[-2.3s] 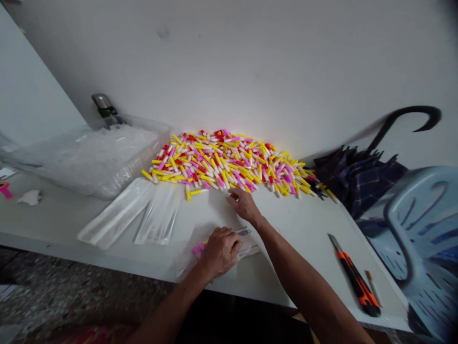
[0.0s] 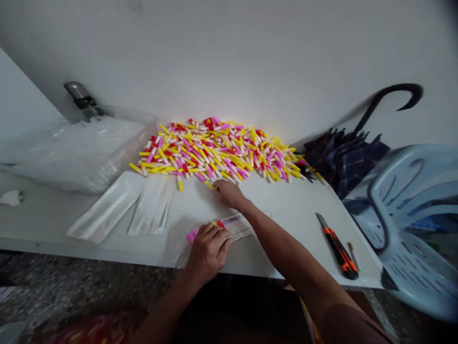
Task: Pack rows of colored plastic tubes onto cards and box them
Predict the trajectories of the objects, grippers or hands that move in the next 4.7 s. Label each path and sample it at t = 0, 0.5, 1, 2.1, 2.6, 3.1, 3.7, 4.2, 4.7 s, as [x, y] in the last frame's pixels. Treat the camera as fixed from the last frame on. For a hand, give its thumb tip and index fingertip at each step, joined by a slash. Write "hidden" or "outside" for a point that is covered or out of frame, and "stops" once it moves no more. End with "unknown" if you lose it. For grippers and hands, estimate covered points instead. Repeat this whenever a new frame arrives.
clear plastic bag of colored tubes: [206, 232] [200, 235] [203, 233] [206, 233] [206, 234] [206, 233] [215, 236] [218, 234] [218, 238]
yellow and white plastic tube: [212, 186] [266, 209] [262, 223] hidden hidden hidden hidden hidden hidden
white printed card: [230, 228] [232, 225] [234, 229] [236, 226] [236, 226] [236, 226] [235, 224] [236, 217] [238, 220]
left hand: [231, 238]/[231, 239] [235, 234]/[230, 226] [233, 227]/[233, 231] [238, 226]/[237, 230] [238, 227]/[237, 231] [238, 225]/[236, 230] [232, 214]/[226, 212] [245, 221]/[237, 221] [243, 219]/[232, 222]
right hand: [215, 189]/[215, 189] [267, 214]/[264, 211] [266, 229]/[262, 231] [251, 243]/[245, 223] [247, 243]/[241, 219] [246, 243]/[241, 220] [243, 231]/[242, 215] [248, 224]/[245, 206] [253, 215]/[254, 225]

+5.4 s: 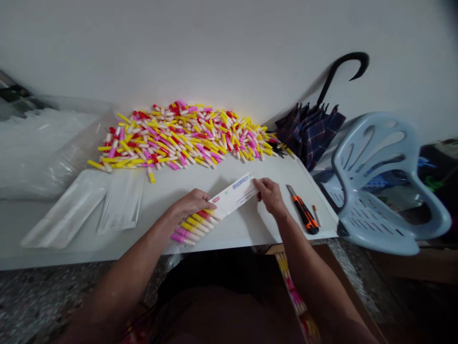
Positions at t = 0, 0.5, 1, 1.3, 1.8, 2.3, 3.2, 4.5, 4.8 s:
clear plastic bag of colored tubes: [196, 225] [199, 222] [207, 226] [238, 231] [418, 307] [379, 295] [340, 283] [317, 287] [298, 274]
white printed card: [233, 196] [254, 180] stops
left hand: [217, 207]/[211, 209] [217, 198]/[213, 204] [225, 195]/[221, 202] [246, 197]/[241, 206] [242, 208]/[237, 209] [240, 209]/[236, 208] [238, 211]/[235, 209] [313, 299]/[314, 288] [299, 285]/[299, 272]
right hand: [254, 179]/[256, 187] [241, 192]/[239, 195] [227, 206]/[222, 214] [261, 211]/[253, 221] outside/[438, 307] unknown

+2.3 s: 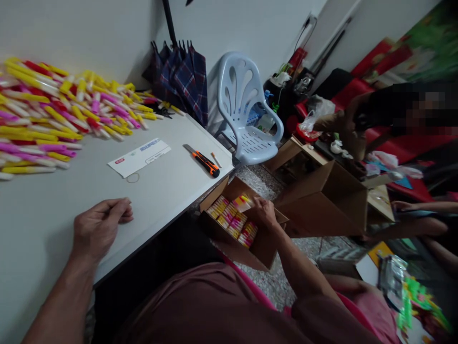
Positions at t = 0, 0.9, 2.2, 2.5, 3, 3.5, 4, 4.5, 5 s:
clear plastic bag of colored tubes: [257, 192] [246, 198] [212, 222] [201, 222] [196, 224] [190, 216] [180, 216] [167, 212] [160, 215]
left hand: [130, 201]/[128, 202] [129, 205]/[127, 204] [212, 233]/[216, 221] [202, 230]/[205, 218] [197, 229]/[198, 215] [182, 225]/[186, 226] [177, 227]/[185, 224] [167, 226]/[170, 218] [172, 227]/[168, 221]

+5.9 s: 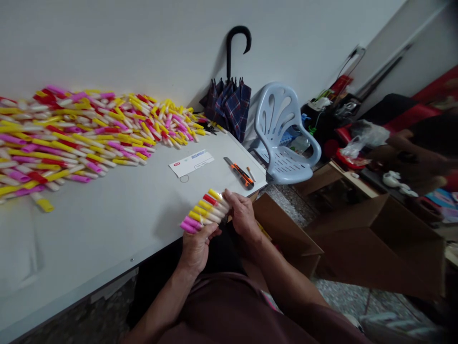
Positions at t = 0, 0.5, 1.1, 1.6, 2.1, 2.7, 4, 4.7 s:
clear plastic bag of colored tubes: [205, 214] [223, 206] [226, 210] [226, 212] [227, 211] [224, 241] [222, 278] [223, 263]
left hand: [218, 222]/[210, 216] [201, 215]/[208, 213] [211, 224]/[210, 237] [210, 224]/[211, 239] [212, 227]/[214, 238] [217, 217]/[218, 209] [203, 253]/[209, 260] [221, 258]/[223, 248]
right hand: [227, 191]/[223, 202] [241, 177]/[235, 185] [240, 180]/[233, 186] [240, 181]/[233, 188] [242, 184]/[231, 191] [224, 206]/[223, 218] [233, 258]/[224, 258] [231, 246]/[225, 224]

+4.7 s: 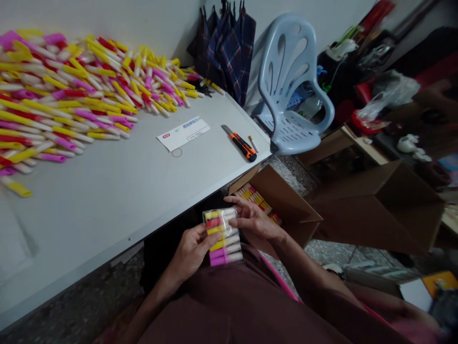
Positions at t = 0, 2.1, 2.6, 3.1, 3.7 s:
clear plastic bag of colored tubes: [223, 238] [282, 213] [278, 217] [273, 221] [276, 221]
left hand: [221, 234]/[223, 224] [219, 185]/[220, 178] [217, 186]/[220, 177] [213, 187]/[215, 178] [214, 187]/[215, 178]
right hand: [232, 222]/[224, 200] [289, 203]/[288, 204] unknown

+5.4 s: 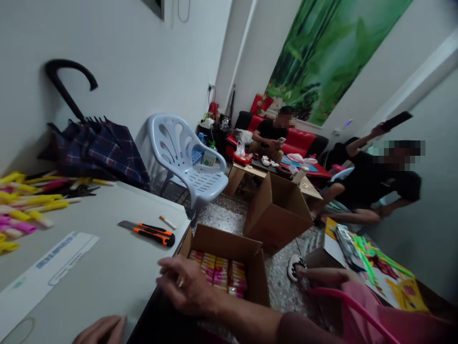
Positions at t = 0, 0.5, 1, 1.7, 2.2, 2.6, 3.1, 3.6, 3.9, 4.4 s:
right hand: [159, 285]/[156, 265] [88, 329]/[91, 314] [103, 317]/[97, 323] [103, 324]/[103, 314] [96, 329]/[105, 309] [99, 330]/[104, 311] [95, 326]/[89, 328] [97, 324]/[91, 329] [83, 337]/[78, 342] outside

